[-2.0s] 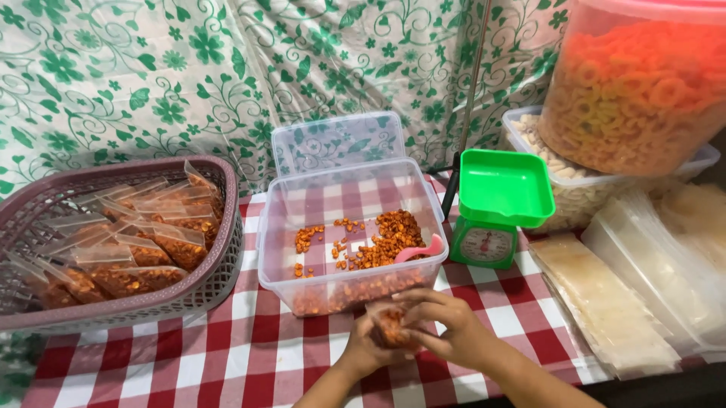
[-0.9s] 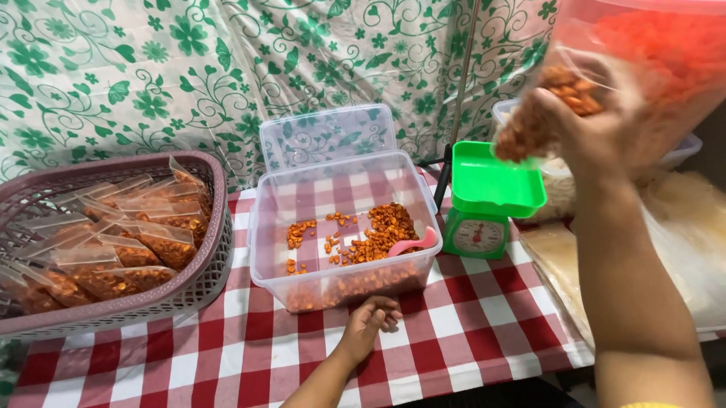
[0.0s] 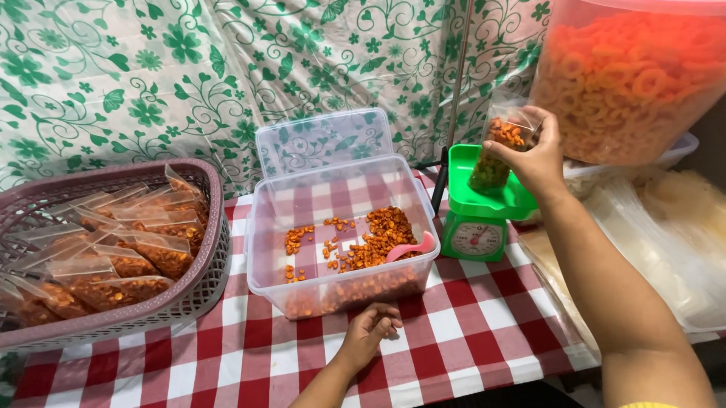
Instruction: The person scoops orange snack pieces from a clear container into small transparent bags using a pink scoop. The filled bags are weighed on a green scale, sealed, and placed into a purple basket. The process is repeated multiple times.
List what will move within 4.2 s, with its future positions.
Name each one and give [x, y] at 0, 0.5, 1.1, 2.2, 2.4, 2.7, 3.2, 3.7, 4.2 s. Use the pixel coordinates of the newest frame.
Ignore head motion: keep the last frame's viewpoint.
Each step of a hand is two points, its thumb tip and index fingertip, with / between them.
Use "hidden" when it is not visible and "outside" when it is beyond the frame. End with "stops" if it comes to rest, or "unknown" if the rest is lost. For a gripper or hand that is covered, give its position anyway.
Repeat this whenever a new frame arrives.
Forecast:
right hand: [488, 143]/[524, 112] [511, 148]/[585, 100] [450, 270]/[455, 260] [434, 277]/[435, 267] stops

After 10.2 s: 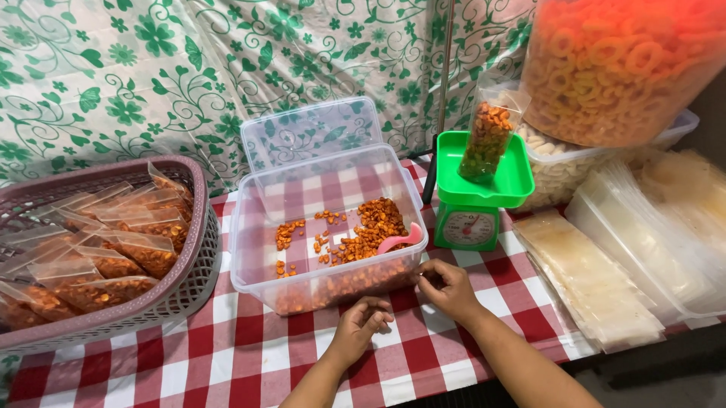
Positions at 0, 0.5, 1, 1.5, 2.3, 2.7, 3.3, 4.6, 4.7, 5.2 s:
clear bag filled with orange snacks: [488, 138] [488, 138] [488, 138] [498, 130] [388, 329] stops
right hand: [419, 278]/[417, 275] [413, 285]/[415, 281] [502, 104]/[565, 69] [527, 106]/[519, 102] [388, 319]/[386, 303] [386, 312]/[388, 295] stops

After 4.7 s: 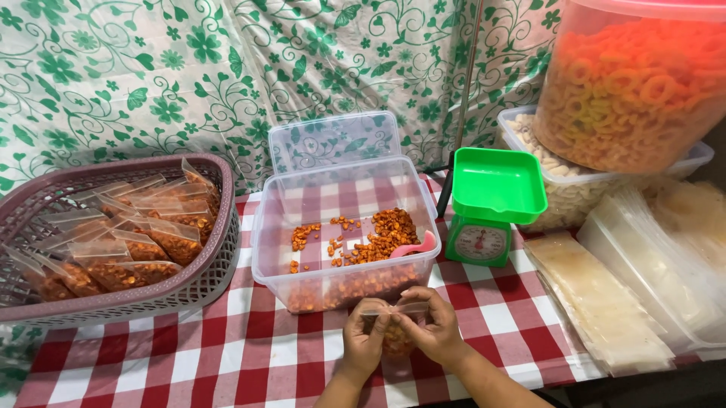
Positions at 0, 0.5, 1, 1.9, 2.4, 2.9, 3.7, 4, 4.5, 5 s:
left hand: [386, 313]/[388, 315] [385, 314]/[388, 314] [383, 316]/[387, 316] [366, 316]/[373, 316] [366, 316]/[373, 316] [366, 316]/[374, 317] [367, 317]/[376, 317] [369, 318]/[377, 318] [369, 318]/[377, 320] [403, 343]/[392, 313]
right hand: [395, 317]/[404, 296] [395, 318]/[404, 297] [394, 319]/[405, 299] [412, 316]/[406, 302] [413, 319]/[415, 306] [422, 316]/[416, 305] [423, 319]/[425, 307] [423, 319]/[425, 307] [423, 318]/[422, 305] [415, 323]/[413, 306]

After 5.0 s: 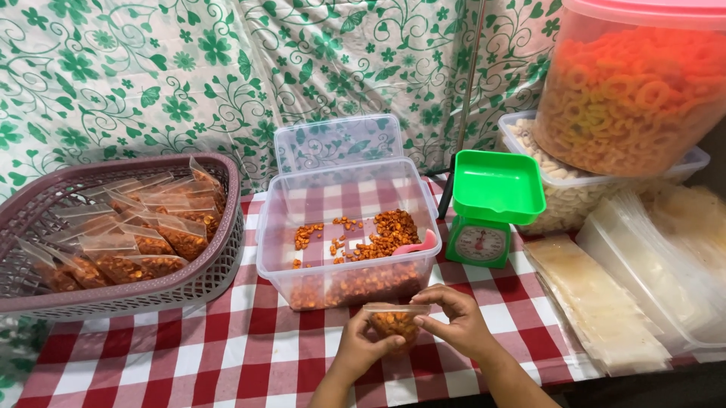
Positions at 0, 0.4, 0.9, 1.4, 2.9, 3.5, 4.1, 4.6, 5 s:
clear bag filled with orange snacks: [394, 324] [394, 329] [394, 327] [372, 336] [120, 200] hidden hidden hidden hidden
empty clear plastic bag: hidden hidden hidden hidden hidden hidden [575, 291] [575, 313] [395, 335]
left hand: [403, 339]/[393, 311] [410, 353]/[399, 320] [411, 352]/[401, 320] [382, 365]/[375, 328] [164, 352]/[173, 339] [270, 330]/[272, 311] [418, 348]/[421, 334] [423, 350]/[418, 321] [451, 375]/[417, 309]
right hand: [416, 319]/[414, 303] [415, 319]/[413, 305] [412, 317]/[411, 305] [392, 320]/[399, 322] [121, 173]/[111, 162] [480, 266]/[472, 228] [566, 303]/[565, 285] [573, 318]/[562, 295] [418, 335]/[404, 318]

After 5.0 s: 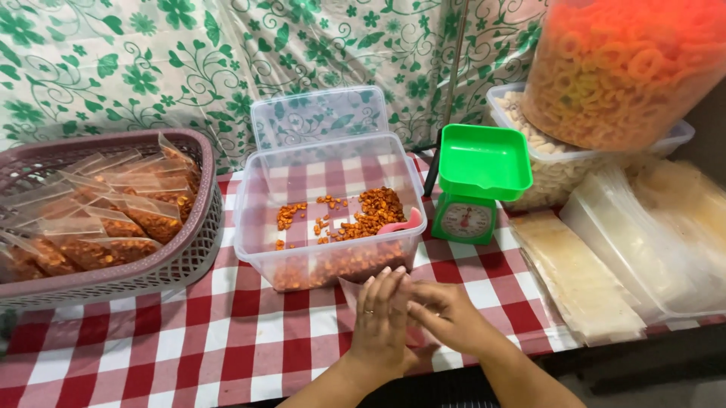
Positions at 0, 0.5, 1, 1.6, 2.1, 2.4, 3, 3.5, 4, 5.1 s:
empty clear plastic bag: [383, 308] [389, 310] [385, 304] [383, 292] [385, 296] [384, 298] [379, 297] [374, 293] [375, 293] [371, 303]
left hand: [438, 345]/[405, 282] [417, 335]/[384, 274] [411, 320]/[395, 281] [414, 301]/[402, 276] [403, 309]/[394, 273] [383, 308]/[375, 278] [370, 328]/[348, 274] [332, 311]/[320, 286] [333, 311]/[320, 287] [327, 303]/[324, 308]

